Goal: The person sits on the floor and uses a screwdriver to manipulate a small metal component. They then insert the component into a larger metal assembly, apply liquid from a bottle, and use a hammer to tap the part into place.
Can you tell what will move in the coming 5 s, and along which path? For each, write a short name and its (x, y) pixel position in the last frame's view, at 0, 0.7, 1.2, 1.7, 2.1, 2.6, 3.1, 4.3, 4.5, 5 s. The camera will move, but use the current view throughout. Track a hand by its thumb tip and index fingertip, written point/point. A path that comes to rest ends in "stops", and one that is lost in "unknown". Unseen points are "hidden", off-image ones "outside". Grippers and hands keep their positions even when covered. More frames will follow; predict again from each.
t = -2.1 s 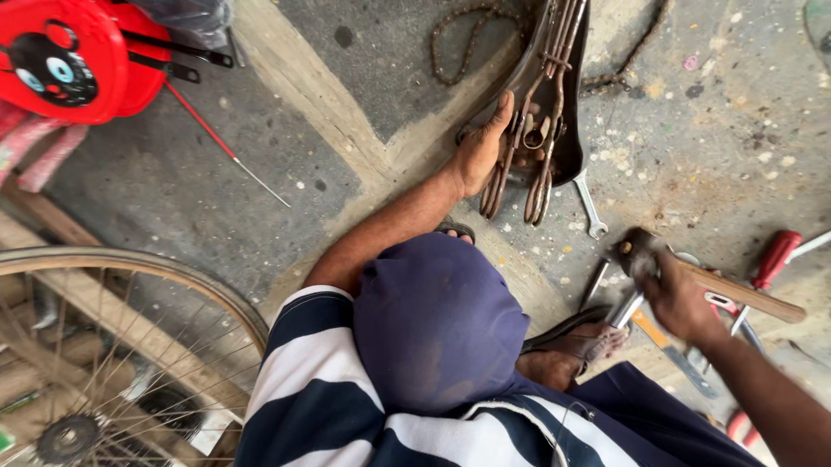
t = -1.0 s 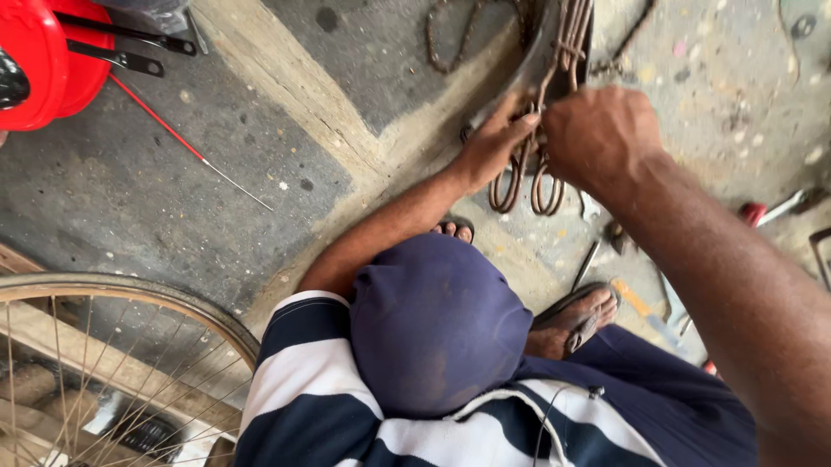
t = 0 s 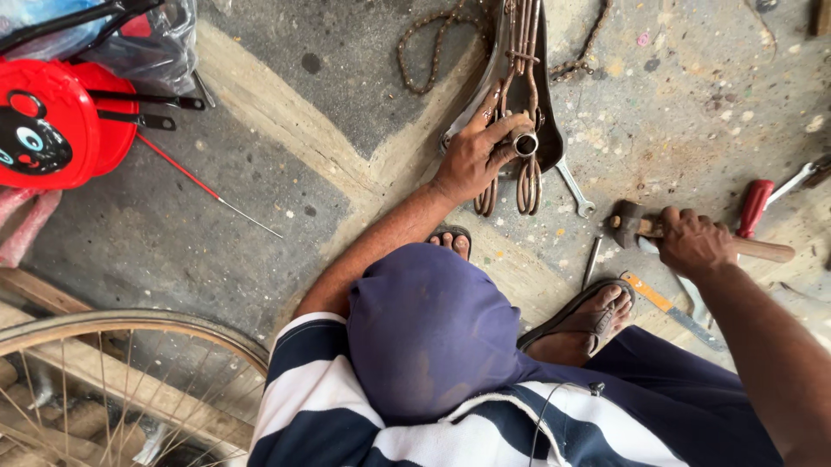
bicycle saddle with springs: (515, 106) (507, 99) (508, 97) (513, 99) (513, 98) (508, 108) (508, 114) (528, 120) (533, 128) (542, 125)
chrome seat post tube: (522, 143) (525, 139) (527, 136) (530, 135) (532, 136) (536, 145) (540, 156) (553, 164) (554, 162) (556, 158)
wooden-handled hammer: (682, 236) (575, 183) (612, 173) (678, 249) (671, 223) (561, 131) (610, 202) (723, 318) (582, 213) (773, 279)
left hand: (520, 150)/(525, 119) (514, 150)/(519, 115) (516, 151)/(522, 117) (524, 147)/(527, 121) (523, 150)/(528, 117) (540, 158)/(524, 101) (534, 163)/(534, 131) (544, 172)/(554, 138) (547, 168)/(557, 134) (538, 127)/(576, 119)
right hand: (661, 227)/(671, 228) (577, 206)/(597, 174) (597, 200)/(615, 175) (578, 215)/(591, 188) (629, 250)/(651, 214) (528, 146)/(563, 111) (593, 214)/(610, 195) (611, 240)/(628, 220) (569, 211)/(592, 206) (736, 248)/(746, 249)

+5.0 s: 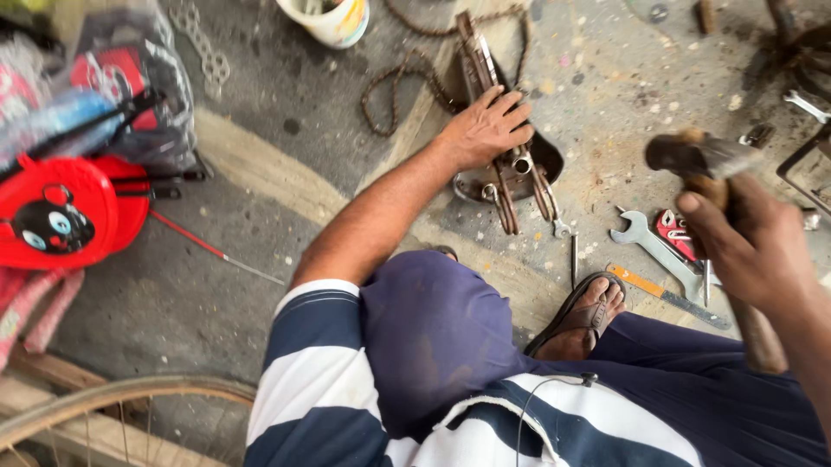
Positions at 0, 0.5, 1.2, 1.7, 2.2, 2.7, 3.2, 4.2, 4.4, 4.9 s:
bicycle saddle with springs: (501, 136) (540, 137) (517, 117) (519, 119) (529, 112) (519, 120) (519, 121) outside outside outside
chrome seat post tube: (521, 162) (523, 99) (559, 126) (564, 128) (560, 120) (558, 127) (552, 120) (574, 93) (595, 77) (603, 62)
wooden-handled hammer: (721, 221) (793, 179) (711, 175) (718, 197) (602, 166) (625, 170) (554, 237) (539, 204) stops
left hand: (499, 138)/(529, 125) (513, 147)/(506, 108) (545, 150)/(533, 85) (547, 149)/(533, 91) (544, 152)/(533, 91) (544, 151)/(529, 89) (518, 88)/(517, 67) outside/(590, 26) (587, 16)/(558, 33) (603, 52)/outside
right hand: (685, 202)/(699, 203) (727, 182)/(750, 159) (620, 234)/(650, 238) (648, 199)/(663, 184) (606, 182)/(615, 189) (611, 180)/(609, 185) (529, 241)/(537, 227) (621, 108)/(585, 113) (578, 93)/(586, 90) (608, 64)/(610, 56)

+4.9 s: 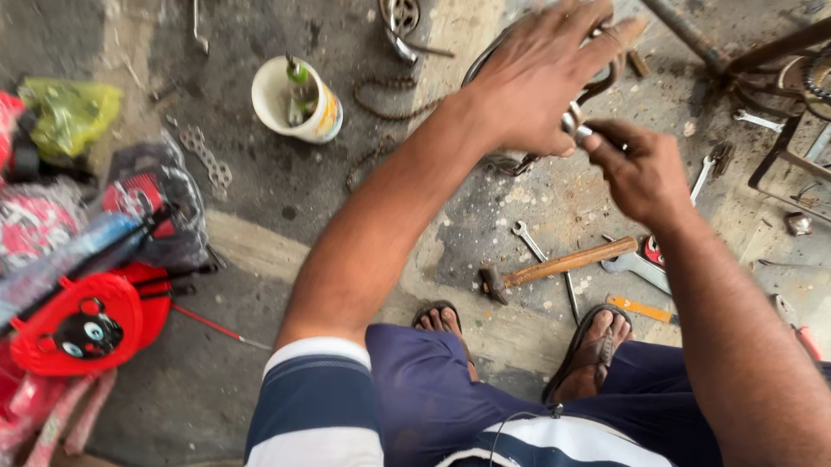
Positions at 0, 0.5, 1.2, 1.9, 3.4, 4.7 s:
bicycle saddle with springs: (535, 84) (518, 89) (520, 103) (479, 185) (475, 202) (479, 195)
chrome seat post tube: (584, 134) (581, 117) (596, 128) (457, 185) (453, 157) (453, 152)
small silver open-ended wrench: (532, 244) (532, 244) (532, 244) (549, 237) hidden (481, 154)
left hand: (580, 135)/(633, 16) (529, 77)/(584, 0) (518, 97)/(576, 9) (450, 253)/(405, 225) (467, 170)/(454, 164) (467, 167)/(450, 168)
right hand: (589, 137)/(591, 126) (616, 56)/(624, 88) (649, 37)/(653, 63) (559, 248)/(565, 248) (515, 175)/(504, 170) (491, 149)/(498, 145)

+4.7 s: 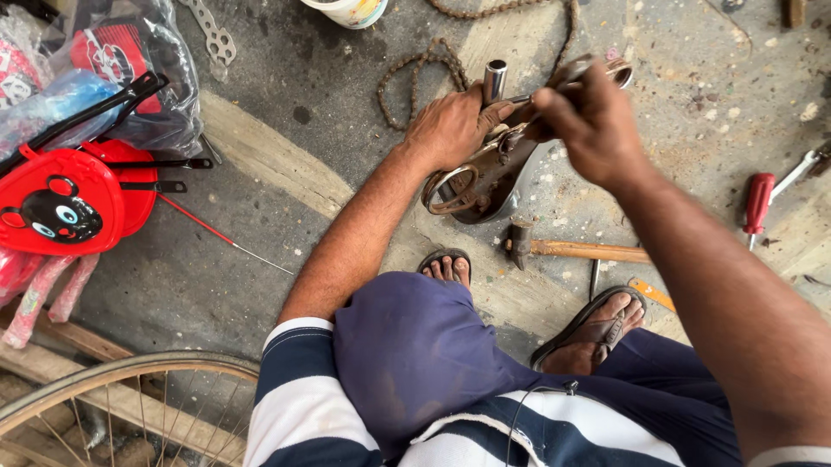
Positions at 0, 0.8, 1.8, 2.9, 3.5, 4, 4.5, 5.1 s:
chrome seat post tube: (493, 86) (491, 79) (494, 90) (497, 87) (490, 107) (494, 98) stops
small silver open-ended wrench: (539, 97) (551, 94) hidden hidden (546, 149) (541, 136) (536, 121) (497, 147)
left hand: (505, 109)/(483, 105) (506, 105)/(479, 108) (480, 124)/(481, 105) (491, 126)/(481, 115) (505, 125)/(483, 118) (489, 121)/(484, 102) (504, 125)/(483, 115) (496, 128)/(479, 115)
right hand: (545, 93)/(554, 90) (551, 149)/(578, 130) (504, 140)/(518, 125) (499, 152)/(518, 139) (545, 156)/(566, 139) (517, 147)/(521, 133) (559, 159)/(586, 137) (530, 169)/(519, 153)

